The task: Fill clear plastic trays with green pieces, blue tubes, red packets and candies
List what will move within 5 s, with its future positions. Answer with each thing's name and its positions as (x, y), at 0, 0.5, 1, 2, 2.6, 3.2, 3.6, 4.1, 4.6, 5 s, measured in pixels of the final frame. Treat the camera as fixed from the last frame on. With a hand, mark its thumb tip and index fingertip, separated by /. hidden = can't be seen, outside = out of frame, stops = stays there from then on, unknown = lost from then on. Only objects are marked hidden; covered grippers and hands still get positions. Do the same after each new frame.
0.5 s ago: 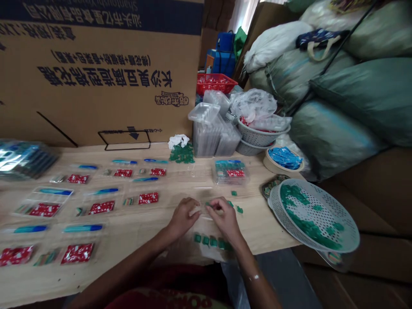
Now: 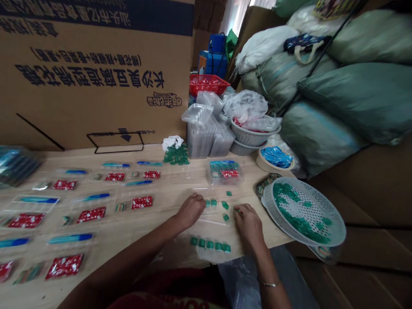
small green square piece: (234, 209) (234, 208) (232, 210) (189, 228) hidden hidden (191, 204) stops
small green square piece: (225, 205) (225, 205) (225, 205) (225, 205) (223, 205) (221, 206) (197, 217) (191, 233) (185, 234) (183, 233)
left hand: (204, 207)/(205, 212) (199, 207)/(204, 201) (201, 212)/(207, 205) (190, 224)/(190, 228) (194, 208)/(197, 210) (191, 207)/(192, 211) (200, 220)/(199, 217) (187, 240)/(196, 235) (181, 241)/(189, 238) (183, 236)/(183, 233)
right hand: (235, 210)/(230, 208) (236, 212)/(236, 213) (234, 213)/(233, 215) (193, 230)/(186, 224) (218, 204)/(214, 204) (223, 209)/(224, 209) (198, 221)/(197, 220) (195, 239)/(192, 242) (189, 240)/(186, 243) (186, 235)/(185, 239)

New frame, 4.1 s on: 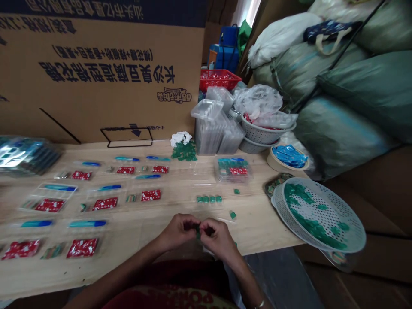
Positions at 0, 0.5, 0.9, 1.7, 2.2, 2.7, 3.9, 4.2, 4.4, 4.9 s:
small green square piece: (198, 227) (193, 227) (191, 226) (191, 200) hidden hidden (203, 198) stops
small green square piece: (233, 215) (233, 215) (233, 215) (233, 215) (233, 215) hidden (183, 233) (184, 237) stops
clear plastic tray: hidden hidden hidden hidden (170, 241) (170, 241) (174, 234) (173, 230) (174, 231) (169, 243)
left hand: (195, 232)/(203, 229) (189, 233)/(196, 231) (191, 228)/(191, 226) (182, 204)/(187, 200) (192, 201)/(192, 205) (207, 203)/(210, 206) (168, 238)/(172, 227) (169, 235)/(172, 227) (180, 238)/(187, 234) (183, 237)/(186, 243)
right hand: (202, 232)/(200, 235) (197, 232)/(193, 235) (194, 227)/(193, 231) (192, 201)/(190, 201) (242, 216)/(238, 212) (228, 229)/(221, 226) (183, 237)/(182, 238) (265, 217)/(258, 212) (296, 202)/(300, 193) (286, 192)/(289, 196)

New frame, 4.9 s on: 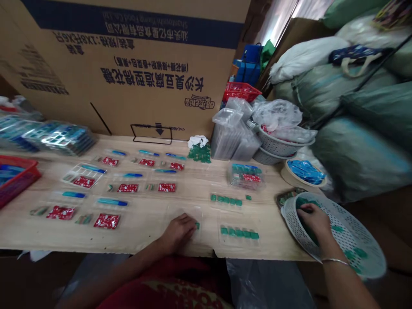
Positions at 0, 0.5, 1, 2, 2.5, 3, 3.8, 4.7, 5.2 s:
small green square piece: (248, 197) (248, 197) (249, 199) (203, 210) (182, 218) hidden hidden hidden hidden
handful of green pieces: (305, 210) (200, 200) (193, 200) stops
small green square piece: hidden hidden hidden hidden hidden (184, 206) (176, 209) (181, 219) (181, 221)
left hand: (194, 229)/(196, 234) (188, 239)/(195, 236) (181, 215)/(184, 214) (202, 217)/(202, 210) (180, 219)/(178, 215) (170, 228)/(170, 230) (174, 215)/(174, 214) (184, 225)/(178, 222) (182, 217)/(179, 222)
right hand: (300, 206)/(303, 210) (200, 202)/(195, 200) (249, 198)/(250, 199) (205, 212)/(204, 207) (182, 222)/(182, 219) (178, 233)/(176, 237) (180, 213)/(178, 211) (186, 221)/(187, 221) (184, 220)/(185, 219)

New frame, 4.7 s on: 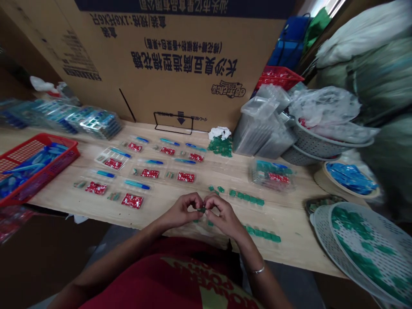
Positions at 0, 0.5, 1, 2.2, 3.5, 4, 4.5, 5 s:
small green square piece: (203, 209) (203, 210) (197, 218) stops
left hand: (205, 214)/(198, 211) (203, 207)/(199, 211) (196, 215)/(196, 216) (204, 200)/(205, 199) (204, 200)/(205, 201) (209, 202)/(206, 202) (203, 206)/(204, 207) (207, 211)/(205, 210)
right hand: (206, 211)/(208, 211) (204, 209)/(205, 209) (204, 222)/(202, 227) (221, 189)/(217, 188) (208, 200)/(207, 199) (208, 203)/(209, 201) (206, 208)/(202, 204) (206, 211)/(204, 208)

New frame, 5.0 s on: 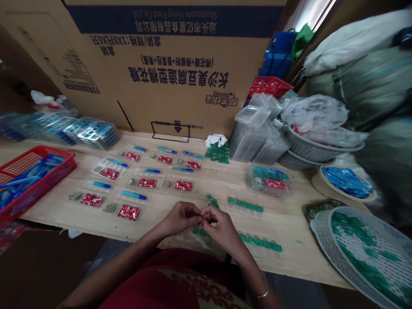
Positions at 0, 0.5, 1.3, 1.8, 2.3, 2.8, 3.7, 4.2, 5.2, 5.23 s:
small green square piece: (202, 217) (201, 222) (197, 218) (201, 221) (199, 222) (193, 222) (187, 229) hidden hidden hidden
clear plastic tray: (196, 233) (196, 233) (196, 233) (196, 233) (196, 233) (196, 233) (196, 233) (196, 233) (192, 220) (192, 220)
left hand: (204, 222)/(202, 220) (199, 223)/(202, 224) (193, 220)/(196, 216) (196, 223)/(203, 220) (197, 226)/(199, 213) (191, 226)/(192, 212) (189, 232)/(190, 225) (180, 234)/(183, 218) (173, 228)/(180, 212) (173, 228)/(180, 211)
right hand: (204, 222)/(201, 219) (205, 224)/(203, 221) (202, 220)/(204, 216) (202, 220)/(203, 218) (202, 224)/(198, 219) (197, 222)/(197, 220) (199, 215)/(195, 218) (197, 220)/(190, 215) (178, 226)/(175, 228) (178, 226)/(175, 228)

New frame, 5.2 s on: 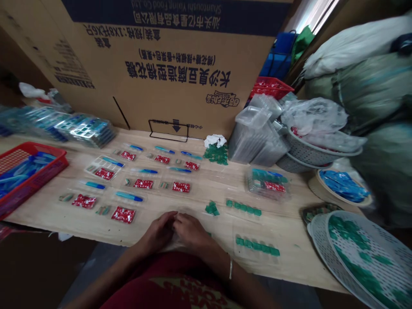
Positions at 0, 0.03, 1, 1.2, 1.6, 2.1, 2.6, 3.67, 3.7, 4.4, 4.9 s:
handful of green pieces: (212, 209) (212, 209) (212, 209) (212, 209) (213, 200) (214, 193) (210, 200) hidden hidden (177, 206) (177, 206)
small green square piece: hidden hidden hidden hidden hidden hidden hidden (176, 212) (176, 212) (202, 235) (202, 241)
clear plastic tray: (190, 225) (190, 225) (206, 223) stops
clear plastic tray: hidden hidden (191, 237) (182, 221) (161, 237) (192, 242) (196, 245) (186, 243) (186, 243) (197, 244) (194, 241)
left hand: (169, 231)/(177, 214) (169, 231)/(177, 214) (190, 222)/(191, 208) (180, 202)/(178, 191) (151, 233)/(150, 221) (182, 227)/(171, 206) (183, 239)/(176, 231) (175, 214)/(175, 209) (176, 214)/(176, 209) (187, 239)/(186, 232) (184, 239)/(185, 239)
right hand: (175, 229)/(172, 232) (174, 230)/(172, 232) (221, 194)/(216, 193) (194, 224)/(190, 225) (215, 197)/(215, 195) (216, 196)/(213, 193) (208, 202)/(205, 200) (178, 212)/(179, 209) (178, 212)/(180, 210) (201, 237)/(202, 239) (207, 243)/(204, 248)

